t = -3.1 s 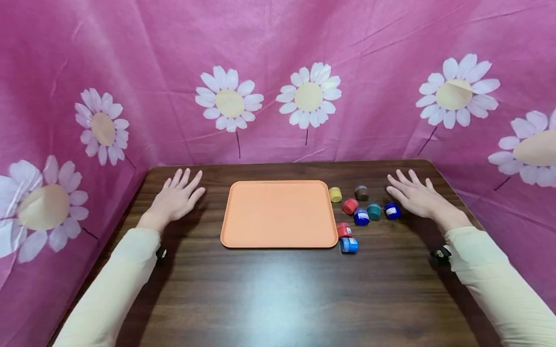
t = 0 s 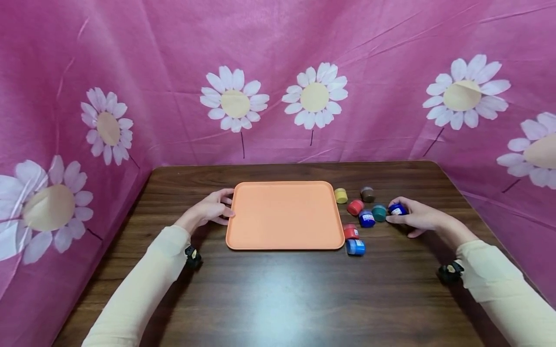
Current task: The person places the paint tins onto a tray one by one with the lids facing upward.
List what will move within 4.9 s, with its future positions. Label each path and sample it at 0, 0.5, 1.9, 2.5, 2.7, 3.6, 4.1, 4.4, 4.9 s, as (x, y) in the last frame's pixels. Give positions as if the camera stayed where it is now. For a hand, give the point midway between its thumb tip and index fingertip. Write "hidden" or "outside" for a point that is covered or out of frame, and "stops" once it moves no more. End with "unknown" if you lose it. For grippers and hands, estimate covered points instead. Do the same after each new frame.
dark blue paint tin: (398, 211) (399, 205) (322, 165) (280, 172) (266, 175) (250, 189) stops
right hand: (396, 214) (400, 206) (321, 163) (279, 175) (266, 178) (249, 191) stops

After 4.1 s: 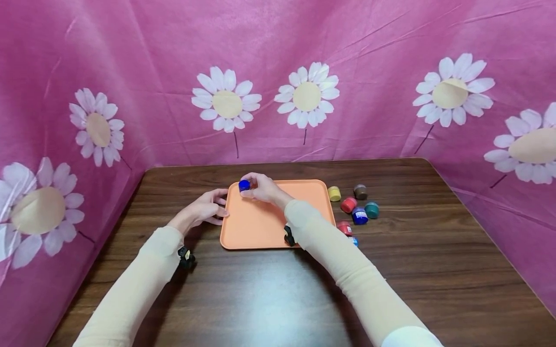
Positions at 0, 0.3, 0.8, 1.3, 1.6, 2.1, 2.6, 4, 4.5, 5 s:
right hand: (244, 189) (245, 188) (245, 189) (244, 189) (246, 189) (258, 182) (299, 175) (374, 190) (365, 189) (366, 189)

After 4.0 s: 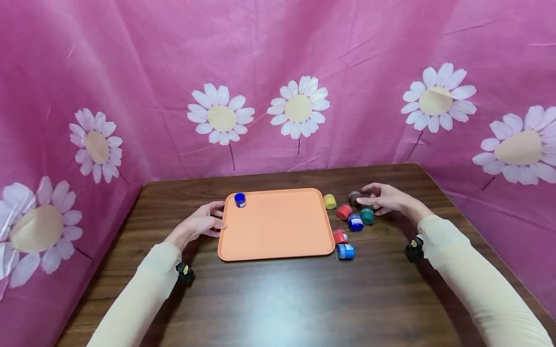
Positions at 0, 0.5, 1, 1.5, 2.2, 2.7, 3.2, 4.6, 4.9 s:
brown paint tin: (354, 198) (353, 197) (353, 196) (354, 196) (355, 194) (335, 174) (300, 172) (263, 195) (263, 196)
right hand: (368, 196) (358, 195) (359, 195) (359, 195) (361, 192) (339, 174) (302, 174) (264, 196) (265, 197)

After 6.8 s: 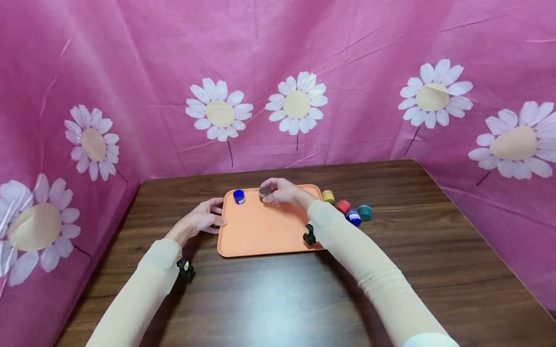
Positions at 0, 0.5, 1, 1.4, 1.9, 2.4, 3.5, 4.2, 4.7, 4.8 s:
right hand: (266, 197) (266, 196) (265, 195) (265, 193) (266, 192) (281, 184) (327, 187) (324, 197) stops

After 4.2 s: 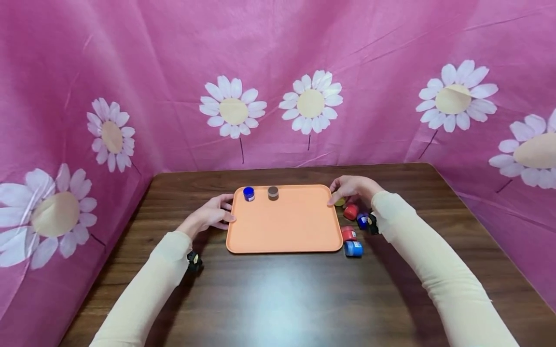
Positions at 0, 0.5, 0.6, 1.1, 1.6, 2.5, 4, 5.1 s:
yellow paint tin: (339, 200) (339, 200) (339, 200) (340, 199) (340, 189) (302, 180) (297, 189) (297, 190)
right hand: (336, 199) (336, 200) (336, 201) (336, 199) (336, 186) (302, 183) (298, 193) (298, 194)

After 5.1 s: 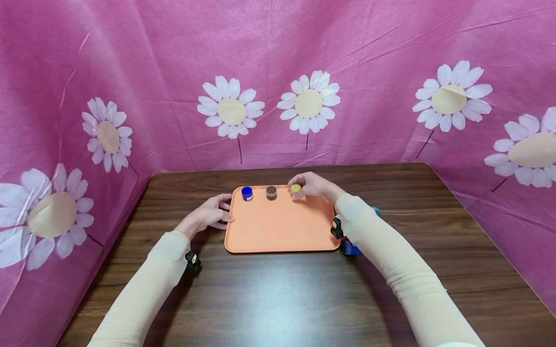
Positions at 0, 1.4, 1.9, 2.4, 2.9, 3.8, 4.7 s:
right hand: (296, 193) (298, 190) (309, 192) (340, 216) (356, 238) (350, 242) (352, 236)

